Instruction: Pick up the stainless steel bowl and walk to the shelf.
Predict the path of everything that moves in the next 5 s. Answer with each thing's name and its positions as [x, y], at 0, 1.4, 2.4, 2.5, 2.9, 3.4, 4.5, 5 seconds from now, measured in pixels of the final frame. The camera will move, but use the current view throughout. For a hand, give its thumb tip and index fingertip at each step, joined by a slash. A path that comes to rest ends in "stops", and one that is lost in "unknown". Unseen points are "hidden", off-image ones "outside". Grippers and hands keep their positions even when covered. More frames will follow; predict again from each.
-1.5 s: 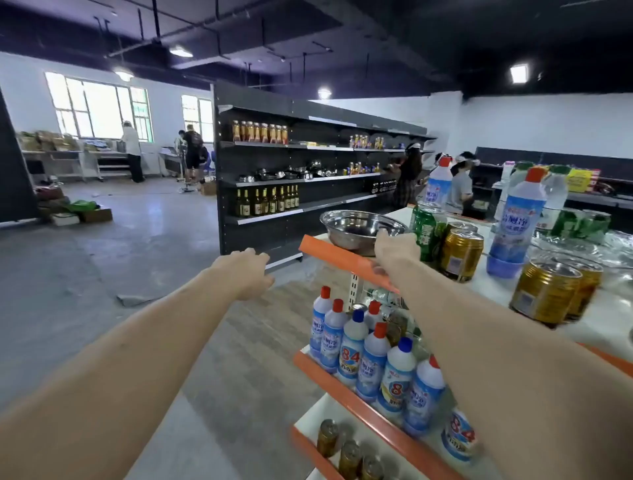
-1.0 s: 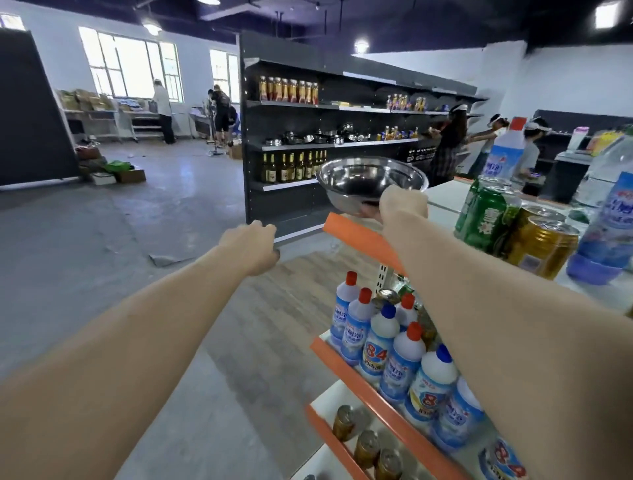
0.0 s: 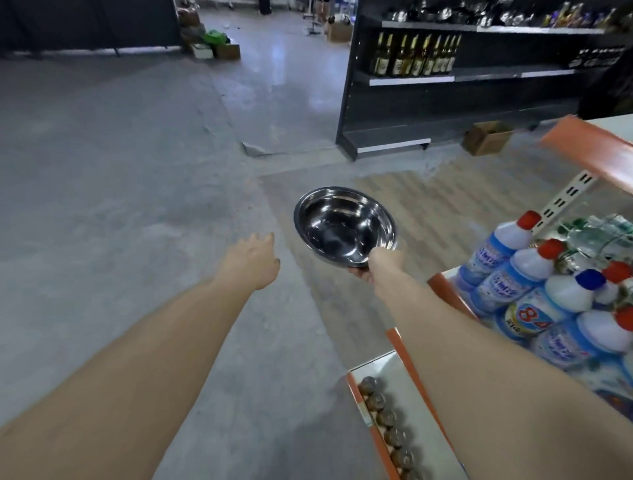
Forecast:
stainless steel bowl: [344, 227] [338, 200] [377, 109] [381, 104] [407, 92] [426, 77] [444, 46] [447, 26]
left hand: [276, 257]/[267, 241] [291, 206]/[284, 199] [337, 115]/[336, 114] [344, 111]/[343, 109] [376, 98]/[373, 97] [399, 83]/[395, 81] [420, 53]/[415, 52] [424, 33]/[418, 32]
right hand: [371, 265]/[371, 246] [356, 229]/[359, 221] [388, 133]/[391, 133] [392, 127]/[395, 128] [415, 112]/[417, 114] [434, 95]/[434, 96] [451, 61]/[450, 60] [454, 37]/[452, 39]

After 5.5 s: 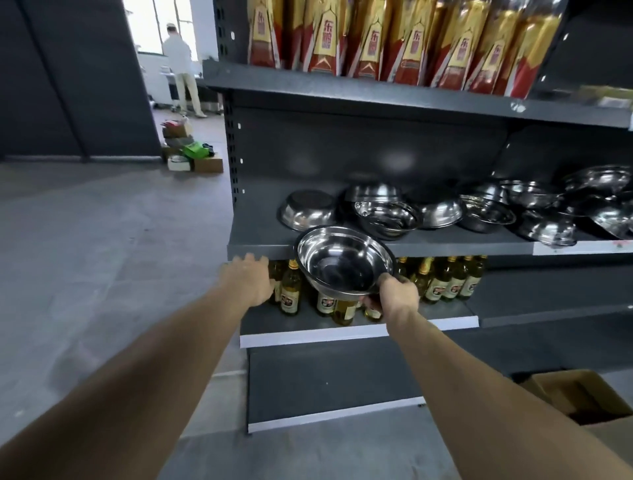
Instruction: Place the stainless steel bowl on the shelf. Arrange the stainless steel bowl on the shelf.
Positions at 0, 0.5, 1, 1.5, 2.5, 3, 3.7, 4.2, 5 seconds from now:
stainless steel bowl: [345, 261] [292, 221] [267, 212] stops
stainless steel bowl: [373, 192] [373, 192] [373, 192] [373, 192] [373, 192] [373, 192] [378, 190] [380, 173] [369, 162]
left hand: [274, 279]/[261, 259] [240, 248]/[230, 236] [227, 238]/[217, 230] [219, 233]/[207, 224] [288, 199]/[277, 188] [343, 193]/[333, 184] [370, 182]/[350, 181] [368, 169]/[351, 160] [365, 172]/[350, 145]
right hand: [381, 283]/[380, 278] [321, 239]/[326, 234] [290, 228]/[288, 223] [289, 223]/[288, 226] [348, 202]/[346, 206] [394, 194]/[388, 198] [393, 187]/[399, 195] [395, 184]/[403, 174] [401, 169]/[396, 184]

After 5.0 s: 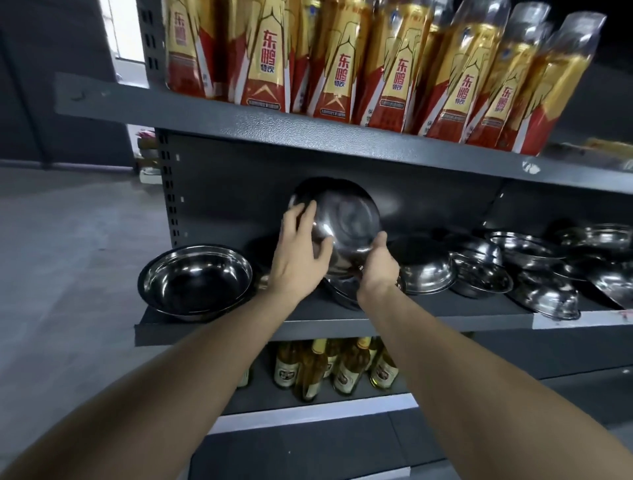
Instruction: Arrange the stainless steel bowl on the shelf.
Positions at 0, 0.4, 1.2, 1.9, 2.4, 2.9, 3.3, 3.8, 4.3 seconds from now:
stainless steel bowl: [335, 224] [350, 225] [358, 248] [289, 234] [207, 269] [212, 281] stops
stainless steel bowl: [346, 291] [346, 291] [346, 291] [346, 291] [346, 291] [346, 291] [346, 291] [346, 291] [369, 276]
left hand: [329, 237]/[311, 200] [305, 213]/[290, 209] [307, 237]/[288, 235] [188, 246]/[169, 243] [132, 270]/[118, 266] [189, 260]/[174, 255] [290, 258]/[276, 248] [337, 273]/[325, 267] [329, 279]/[315, 262]
right hand: [378, 233]/[373, 246] [417, 233]/[399, 255] [388, 264]/[384, 261] [318, 254]/[315, 251] [244, 267]/[246, 270] [267, 263]/[266, 264] [360, 259]/[354, 259] [407, 287]/[404, 292] [391, 303]/[387, 302]

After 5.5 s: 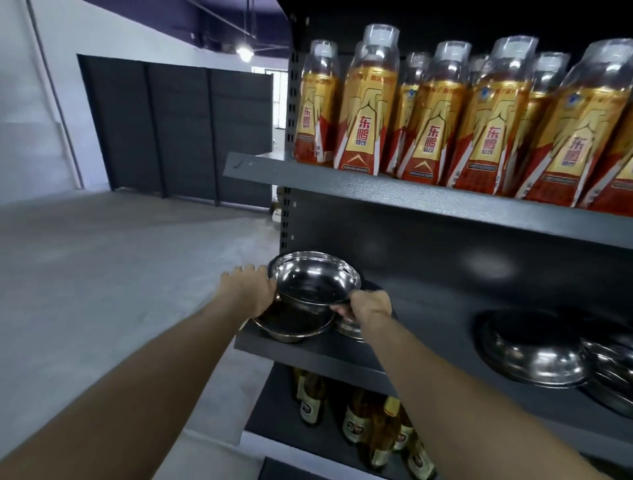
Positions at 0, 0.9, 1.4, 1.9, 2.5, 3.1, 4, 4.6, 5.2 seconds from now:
stainless steel bowl: [315, 280] [304, 307] [285, 305] stops
stainless steel bowl: [352, 325] [352, 325] [352, 325] [352, 325] [352, 325] [385, 308] [412, 273] [419, 286] [433, 298]
left hand: [272, 275]/[260, 275] [297, 285]/[286, 279] [323, 284]/[311, 278] [350, 288]/[340, 278] [356, 295]/[340, 281] [374, 300]/[359, 288] [389, 258]/[363, 253] [385, 257]/[375, 271] [378, 285]/[362, 278]
right hand: [351, 298]/[346, 300] [328, 319]/[342, 308] [368, 311]/[368, 314] [395, 319]/[391, 323] [396, 316]/[395, 328] [397, 318]/[403, 334] [432, 313]/[439, 302] [465, 280]/[441, 295] [462, 326]/[469, 322]

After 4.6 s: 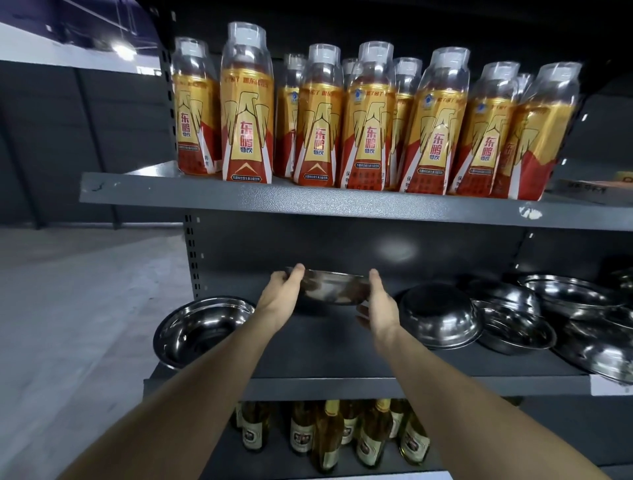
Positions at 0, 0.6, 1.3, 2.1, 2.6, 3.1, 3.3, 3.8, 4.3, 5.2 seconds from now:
stainless steel bowl: [333, 287] [349, 294] [343, 326] stops
left hand: [299, 263]/[293, 278] [297, 293]/[281, 287] [292, 328]/[280, 310] [349, 331]/[336, 320] [382, 332]/[370, 321] [422, 330]/[408, 311] [430, 314]/[411, 306] [429, 304]/[405, 310] [431, 300]/[408, 300] [430, 311]/[415, 302]
right hand: [374, 271]/[357, 289] [380, 315]/[385, 309] [372, 351]/[375, 341] [419, 345]/[415, 347] [460, 354]/[454, 354] [471, 334]/[469, 336] [470, 319]/[470, 318] [463, 297]/[463, 314] [465, 297]/[460, 299] [497, 312]/[487, 318]

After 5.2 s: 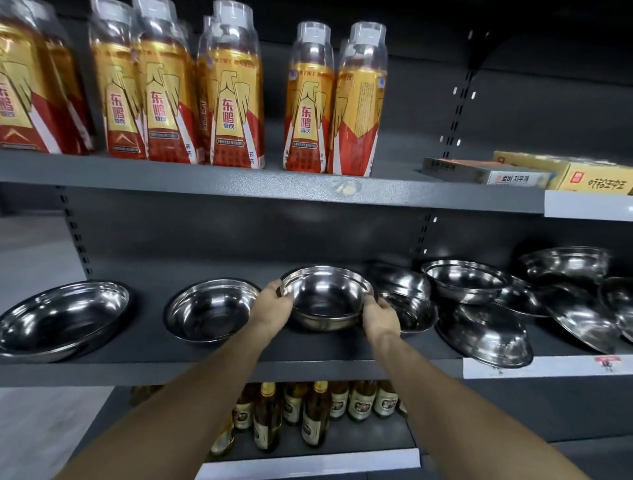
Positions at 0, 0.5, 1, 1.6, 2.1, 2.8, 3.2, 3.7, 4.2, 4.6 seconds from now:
stainless steel bowl: [325, 296] [333, 292] [257, 282] [222, 305] [221, 309] [215, 312] stops
left hand: [291, 294]/[289, 286] [260, 291]/[249, 274] [182, 300]/[167, 293] [146, 314]/[134, 298] [161, 316]/[153, 304] [302, 310]/[287, 287] [365, 298]/[344, 282] [392, 287]/[371, 280] [400, 273]/[379, 259] [427, 279]/[410, 261]
right hand: [364, 296]/[362, 301] [364, 305]/[363, 307] [285, 291]/[284, 295] [246, 307]/[244, 314] [246, 306]/[245, 322] [355, 302]/[355, 308] [419, 292]/[421, 296] [438, 290]/[437, 297] [456, 281]/[444, 297] [468, 281]/[461, 297]

